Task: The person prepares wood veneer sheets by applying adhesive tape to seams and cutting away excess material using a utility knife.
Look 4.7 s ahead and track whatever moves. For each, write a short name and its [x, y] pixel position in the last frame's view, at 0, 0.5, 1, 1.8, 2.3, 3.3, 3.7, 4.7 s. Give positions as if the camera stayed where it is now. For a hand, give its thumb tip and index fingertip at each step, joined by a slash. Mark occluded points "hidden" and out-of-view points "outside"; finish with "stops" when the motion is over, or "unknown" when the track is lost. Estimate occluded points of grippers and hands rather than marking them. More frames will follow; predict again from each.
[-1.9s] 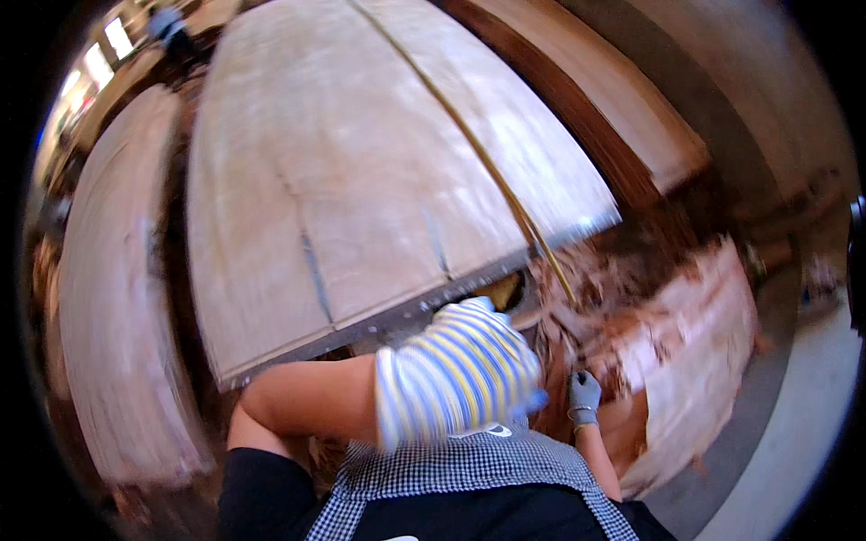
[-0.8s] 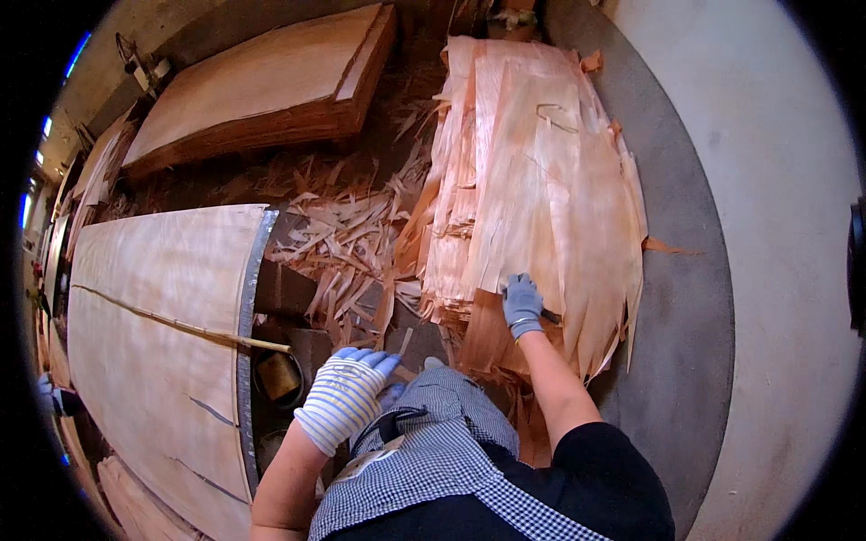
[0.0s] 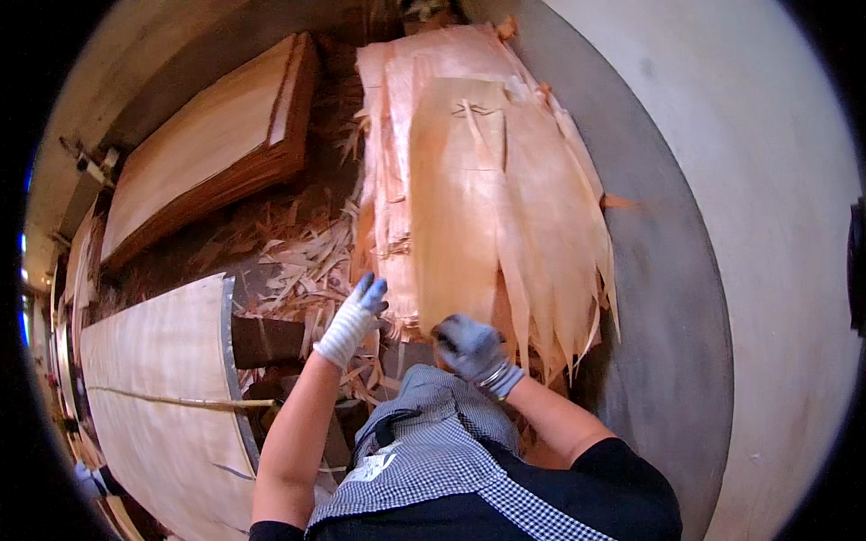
long tan veneer sheet: [457, 210] [424, 242] [386, 256] [380, 277] [404, 281] [370, 322] [369, 336] [217, 343]
left hand: [380, 284]/[371, 274] [374, 285]/[377, 280] [336, 300]/[354, 304] [295, 315]/[324, 308] [390, 333]/[413, 320] [376, 349]/[393, 341] [364, 337]/[378, 331] [125, 364]/[127, 347]
right hand: [441, 344]/[439, 332] [458, 343]/[461, 332] [388, 298]/[402, 292] [469, 286]/[471, 288] [440, 328]/[453, 319] [414, 354]/[425, 352] [407, 354]/[415, 350] [555, 185]/[553, 181]

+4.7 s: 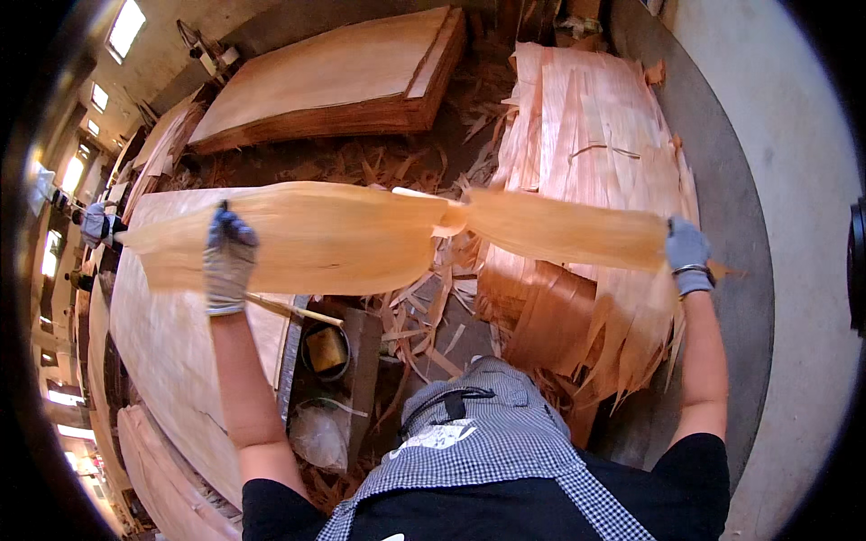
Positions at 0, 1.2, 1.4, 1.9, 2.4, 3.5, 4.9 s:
black utility knife: hidden hidden [738, 247] hidden hidden [284, 334] [222, 322]
long tan veneer sheet: [332, 239] [198, 290] [217, 295] [165, 349] [188, 393] [262, 425] [195, 335]
narrow tan veneer strip: [575, 230] [633, 187] [658, 141] [663, 182] [643, 179] stops
right hand: [672, 229]/[671, 225] [731, 214]/[729, 218] [762, 212]/[758, 213] [697, 282]/[707, 281] [382, 336]/[370, 319] [284, 335]/[283, 330] [189, 291]/[189, 290]

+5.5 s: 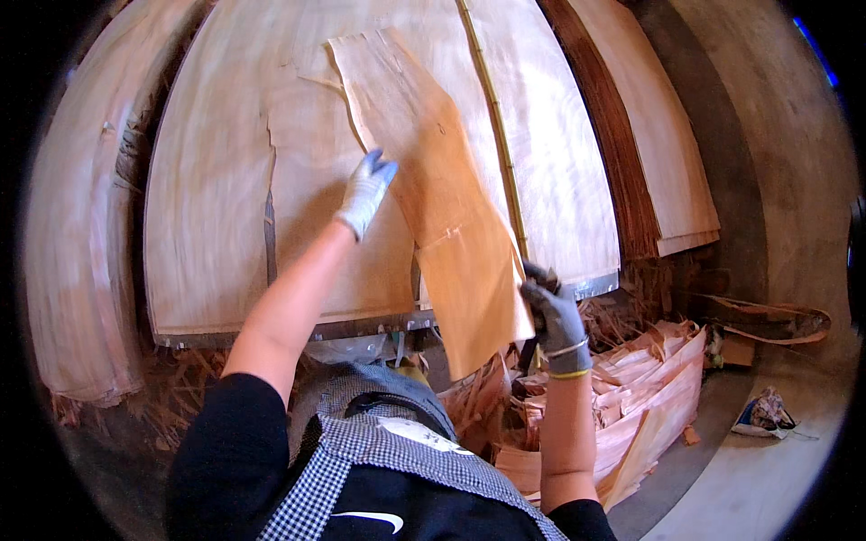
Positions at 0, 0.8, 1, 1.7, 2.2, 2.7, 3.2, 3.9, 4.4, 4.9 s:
black utility knife: [529, 348] [545, 387] [548, 381] [497, 315] [457, 265] [461, 271] [447, 269] [403, 206] [417, 176] [431, 148]
long tan veneer sheet: [433, 189] [459, 203] [461, 215] [468, 221] [387, 171] [400, 197] [397, 179] stops
left hand: [399, 163]/[388, 151] [405, 186]/[388, 179] [404, 217]/[396, 210] [426, 176]/[437, 174] [366, 129]/[360, 117] [413, 217]/[420, 185] [415, 152]/[424, 135] [405, 144]/[418, 131] [428, 215]/[441, 200] [433, 218]/[439, 205]
right hand: [525, 285]/[521, 268] [545, 339]/[538, 327] [529, 339]/[530, 328] [569, 334]/[565, 311] [449, 273]/[453, 272] [448, 275]/[457, 276] [434, 276]/[440, 282] [407, 211]/[412, 211] [423, 383]/[431, 368] [439, 164]/[445, 165]

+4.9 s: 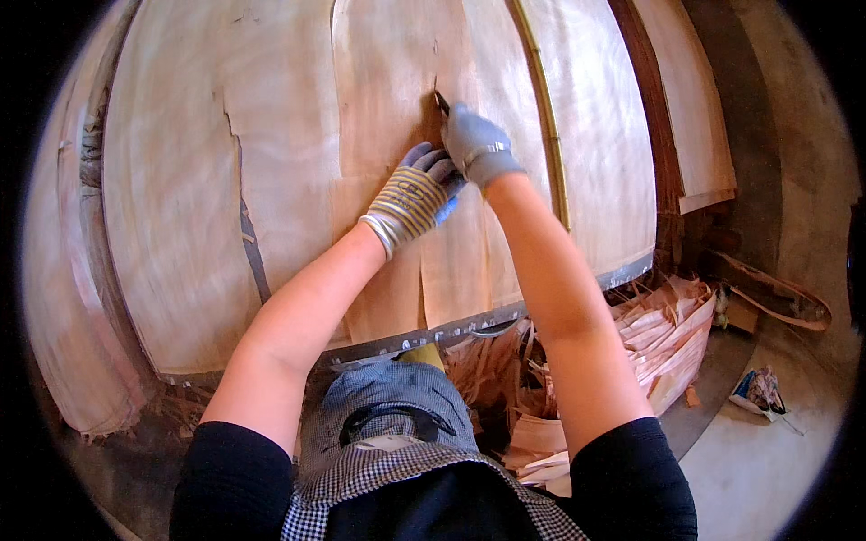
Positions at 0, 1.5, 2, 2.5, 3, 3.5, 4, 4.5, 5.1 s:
black utility knife: [441, 104] [487, 57] [444, 5] outside [477, 241] [464, 237] [470, 234] [566, 276] [534, 261]
long tan veneer sheet: [399, 135] [405, 92] [374, 88] [334, 102] [291, 110] [301, 106] [295, 110] stops
pointed veneer patch: hidden hidden hidden hidden [444, 208] [434, 198] [435, 219] [542, 255] [485, 253]
pale veneer offcut: hidden hidden hidden hidden hidden hidden hidden [445, 221] [344, 428]
left hand: [451, 199]/[458, 182] [465, 182]/[459, 170] [474, 188]/[472, 174] [466, 174]/[464, 170] [454, 180]/[451, 168] [347, 281]/[334, 262] [395, 326]/[390, 296] [463, 292]/[449, 246] [349, 449]/[342, 430]
right hand: [454, 126]/[461, 124] [462, 81]/[479, 81] outside/[418, 3] outside [470, 248]/[465, 242] [459, 249]/[454, 239] [463, 252]/[471, 239] [543, 287]/[545, 274] [509, 278]/[512, 276]

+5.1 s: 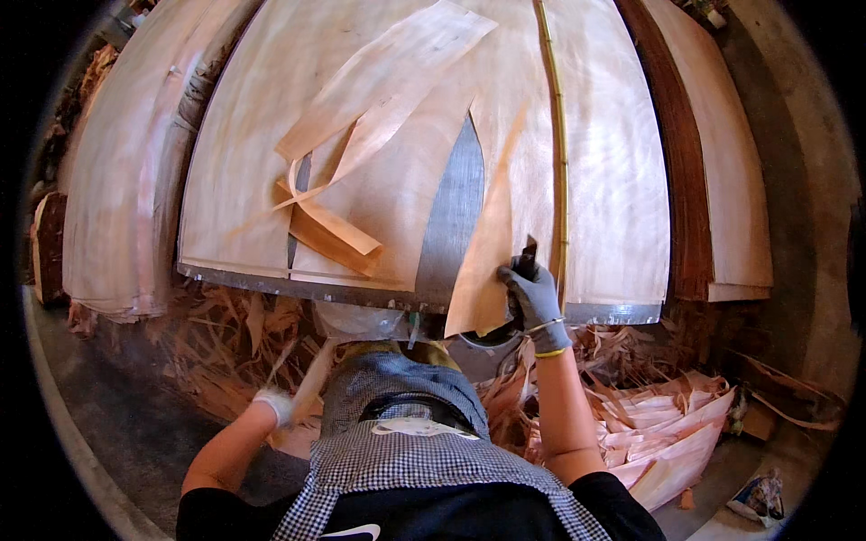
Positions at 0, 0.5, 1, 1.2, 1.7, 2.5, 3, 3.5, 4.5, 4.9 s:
black utility knife: [528, 258] [493, 239] [481, 248] [487, 243] [510, 271] hidden hidden [464, 384] [481, 401] [509, 321]
pointed veneer patch: [487, 243] [460, 223] [450, 225] stops
white adhesive tape strip: hidden hidden hidden hidden hidden [413, 321] [415, 336] [415, 362] [428, 320] [467, 339]
left hand: [306, 403]/[309, 385] [463, 193]/[464, 165] [462, 186]/[466, 158] [461, 186]/[467, 157] [459, 180]/[465, 152] [362, 310]/[365, 286] [417, 339]/[431, 344] [440, 421]/[451, 423] [436, 356]/[454, 359] [464, 349]/[470, 322]
right hand: [502, 267]/[506, 268] [478, 249]/[482, 250] [471, 254]/[478, 258] [476, 250]/[483, 256] [495, 279]/[496, 279] [425, 341]/[427, 327] [431, 401]/[424, 383] [445, 393]/[439, 386] [474, 393]/[473, 387] [490, 324]/[493, 326]

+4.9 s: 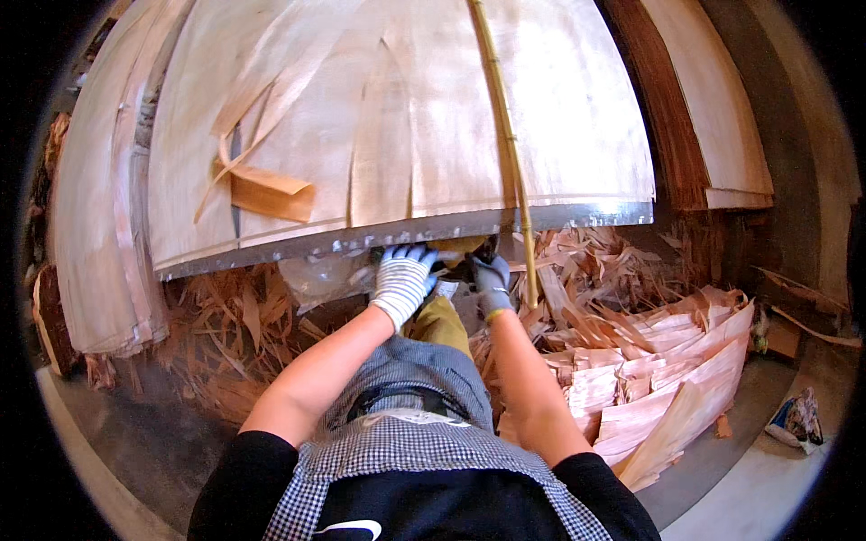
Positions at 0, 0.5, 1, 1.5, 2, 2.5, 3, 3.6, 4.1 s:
black utility knife: [489, 250] [512, 277] [547, 319] [572, 125] [445, 59] [463, 68] [407, 130] [483, 129] [412, 189]
white adhesive tape strip: [447, 277] [583, 326] [532, 284] [540, 177] [475, 125] [492, 144] [419, 204] [476, 185] [392, 210]
left hand: [440, 286]/[442, 257] [457, 280]/[459, 248] [523, 310]/[512, 304] [384, 69]/[375, 48] [392, 72]/[392, 53] [401, 69]/[414, 61] [381, 167]/[359, 132] [422, 162]/[427, 145] [377, 239]/[365, 206]
right hand: [467, 256]/[473, 259] [606, 364]/[608, 367] [540, 296]/[543, 270] [559, 84]/[560, 82] [426, 63]/[449, 70] [467, 72]/[468, 75] [397, 140]/[405, 139] [471, 134]/[477, 133] [403, 201]/[413, 197]

